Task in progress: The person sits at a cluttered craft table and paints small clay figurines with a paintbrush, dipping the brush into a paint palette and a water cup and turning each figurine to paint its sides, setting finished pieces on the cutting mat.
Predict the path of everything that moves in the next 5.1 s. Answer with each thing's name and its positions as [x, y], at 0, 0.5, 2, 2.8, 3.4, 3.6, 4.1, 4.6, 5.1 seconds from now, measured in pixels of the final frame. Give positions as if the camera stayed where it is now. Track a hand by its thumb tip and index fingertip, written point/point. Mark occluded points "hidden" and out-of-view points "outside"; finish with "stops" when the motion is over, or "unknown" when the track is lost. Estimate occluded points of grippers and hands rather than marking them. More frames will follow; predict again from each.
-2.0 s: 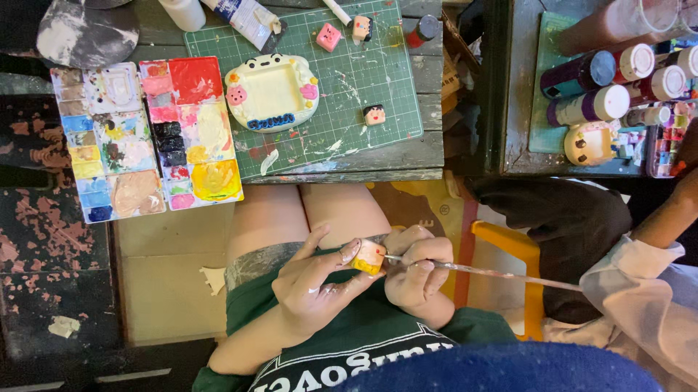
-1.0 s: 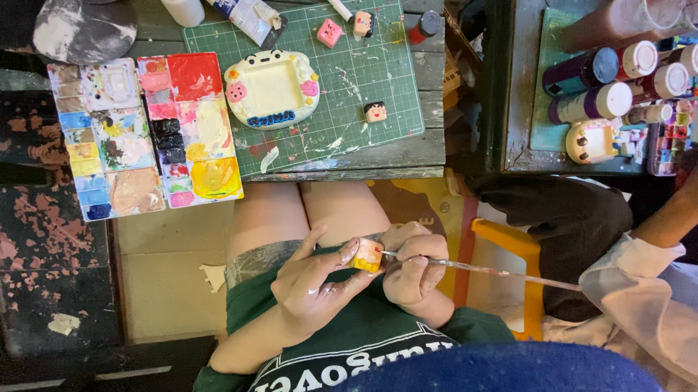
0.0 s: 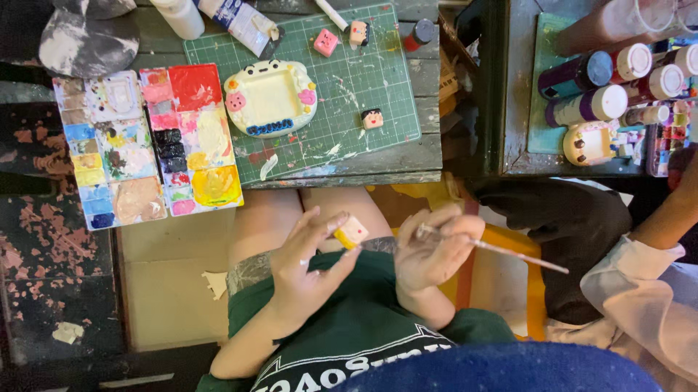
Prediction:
yellow-haired clay head figurine: [350, 232] [330, 163] [359, 82] stops
black-haired clay head figurine: [360, 33] [360, 33] [365, 102] [344, 235] [354, 242] [355, 242] stops
thin pinkish-handled paintbrush: [493, 248] [487, 174] [457, 162] [450, 260] [457, 274] [457, 275] [459, 277] stops
left hand: [355, 247]/[341, 219] [323, 181]/[321, 147] [357, 121]/[353, 90] [350, 242]/[329, 232] [362, 251]/[339, 240] [361, 252]/[340, 240] [363, 254]/[341, 242] [363, 252]/[341, 248] [363, 253]/[342, 251]
right hand: [464, 234]/[447, 230] [451, 151]/[449, 149] [425, 142]/[424, 142] [388, 256]/[390, 242] [394, 266]/[398, 250] [394, 267]/[397, 251] [395, 267]/[398, 253] [397, 268]/[399, 254] [400, 273]/[401, 257]

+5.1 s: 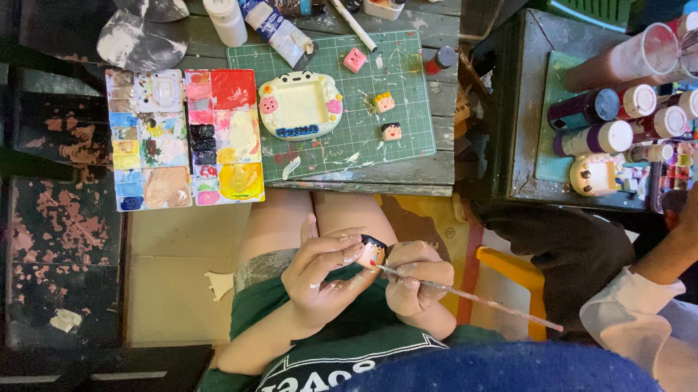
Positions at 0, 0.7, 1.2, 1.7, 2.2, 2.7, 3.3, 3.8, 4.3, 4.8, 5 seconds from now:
left hand: [375, 262]/[356, 257] [376, 263]/[357, 255] [377, 266]/[358, 251] [382, 275]/[364, 246] stops

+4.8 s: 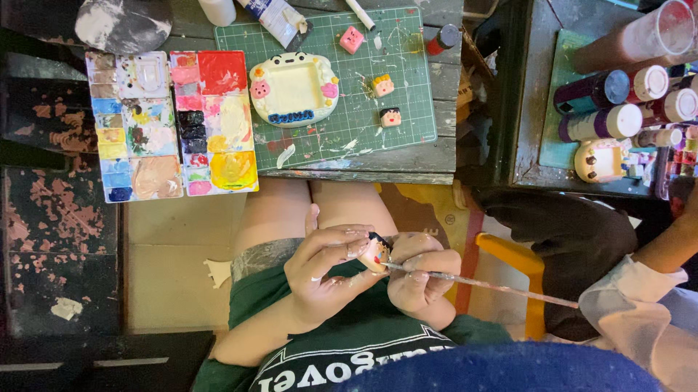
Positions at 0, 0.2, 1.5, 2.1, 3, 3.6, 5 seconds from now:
black-haired clay head figurine: [375, 252] [375, 252] [375, 249] [353, 189] [352, 167] [327, 165] [226, 144]
thin pinkish-handled paintbrush: [481, 284] [482, 286] [483, 280] [475, 150] [466, 164] [458, 162] outside
left hand: [384, 268]/[362, 248] [384, 269]/[363, 248] [381, 261]/[360, 249] [358, 200]/[337, 188] [362, 180]/[336, 165] [336, 174]/[301, 153] [242, 156]/[194, 143]
right hand: [420, 275]/[419, 262] [419, 276]/[418, 262] [423, 268]/[423, 258] [435, 132]/[437, 136] [420, 149]/[423, 151] [439, 137]/[439, 134] outside

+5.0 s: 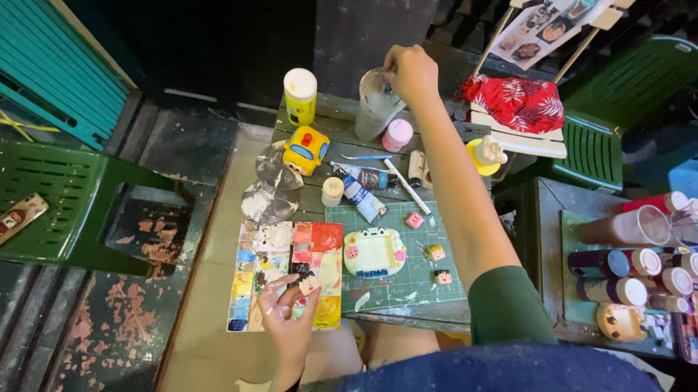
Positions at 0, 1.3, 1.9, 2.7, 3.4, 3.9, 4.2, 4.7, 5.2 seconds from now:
black-haired clay head figurine: [308, 283] [298, 286] [292, 287] [274, 303] [212, 335] [224, 332] [223, 332] [218, 306] [212, 309]
dark-handled paintbrush: hidden [397, 55] [416, 63] [439, 78] [330, 261] [337, 270] [339, 263] [440, 118] [428, 74]
left hand: [317, 293]/[285, 280] [307, 295]/[274, 285] [302, 297]/[268, 288] [286, 310]/[245, 310] [225, 339]/[184, 349] [237, 336]/[197, 348] [236, 336]/[196, 348] [232, 310]/[188, 318] [227, 313]/[183, 322]
right hand: [388, 73]/[389, 68] [403, 38]/[409, 34] [429, 38]/[436, 32] [447, 68]/[455, 73] [320, 261]/[320, 259] [322, 272]/[317, 270] [333, 261]/[330, 259] [464, 120]/[459, 121] [438, 68]/[440, 69]

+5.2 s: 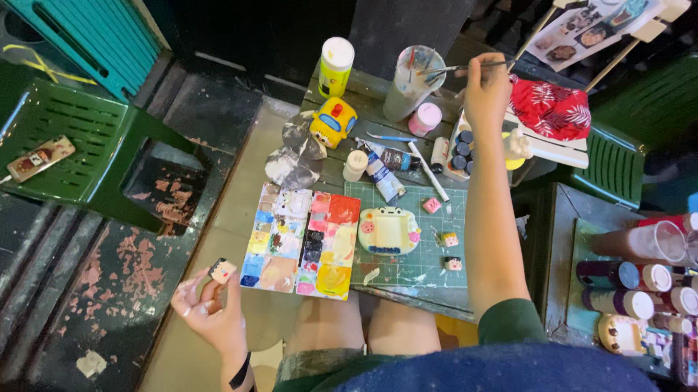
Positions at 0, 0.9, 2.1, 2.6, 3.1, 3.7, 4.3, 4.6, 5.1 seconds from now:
black-haired clay head figurine: [222, 271] [219, 272] [229, 269] [228, 271] [230, 271] [245, 263] [275, 257] [263, 263] [229, 298]
slim grey paintbrush: hidden hidden hidden hidden hidden [429, 72] [481, 46] [462, 52] [397, 204]
left hand: [236, 277]/[194, 279] [232, 279]/[191, 281] [240, 276]/[201, 276] [241, 277]/[203, 278] [241, 278]/[202, 279] [256, 271]/[221, 269] [284, 267]/[251, 261] [273, 274]/[236, 269] [240, 300]/[205, 304]
right hand: [475, 62]/[477, 64] [465, 67]/[470, 66] [477, 64]/[481, 61] [455, 59]/[469, 46] [442, 74]/[444, 69] [433, 76]/[440, 69] [521, 17]/[512, 19] [488, 25]/[486, 27] [413, 196]/[396, 199]

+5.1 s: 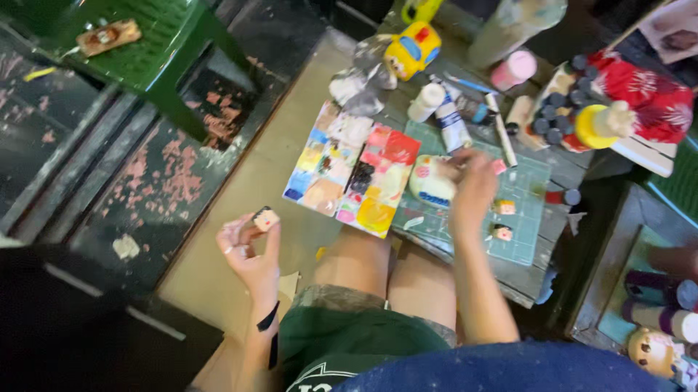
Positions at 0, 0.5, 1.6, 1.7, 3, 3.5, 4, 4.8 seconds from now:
black-haired clay head figurine: [265, 219] [278, 223] [295, 203] [294, 203] [292, 205] [292, 205] [291, 208] [309, 219]
slim grey paintbrush: [458, 166] [358, 209] [368, 209] [358, 209] [369, 206] [370, 210] [371, 210] [400, 216]
left hand: [275, 225]/[242, 219] [288, 232]/[255, 225] [301, 214]/[274, 203] [300, 214]/[273, 203] [297, 217]/[271, 205] [297, 215]/[272, 204] [298, 217]/[268, 208] [311, 232]/[283, 217]
right hand: [480, 160]/[458, 160] [374, 214]/[364, 209] [379, 209]/[364, 210] [376, 209]/[362, 210] [379, 207]/[367, 207] [376, 212]/[368, 210] [380, 213]/[372, 212] [410, 215]/[411, 214]

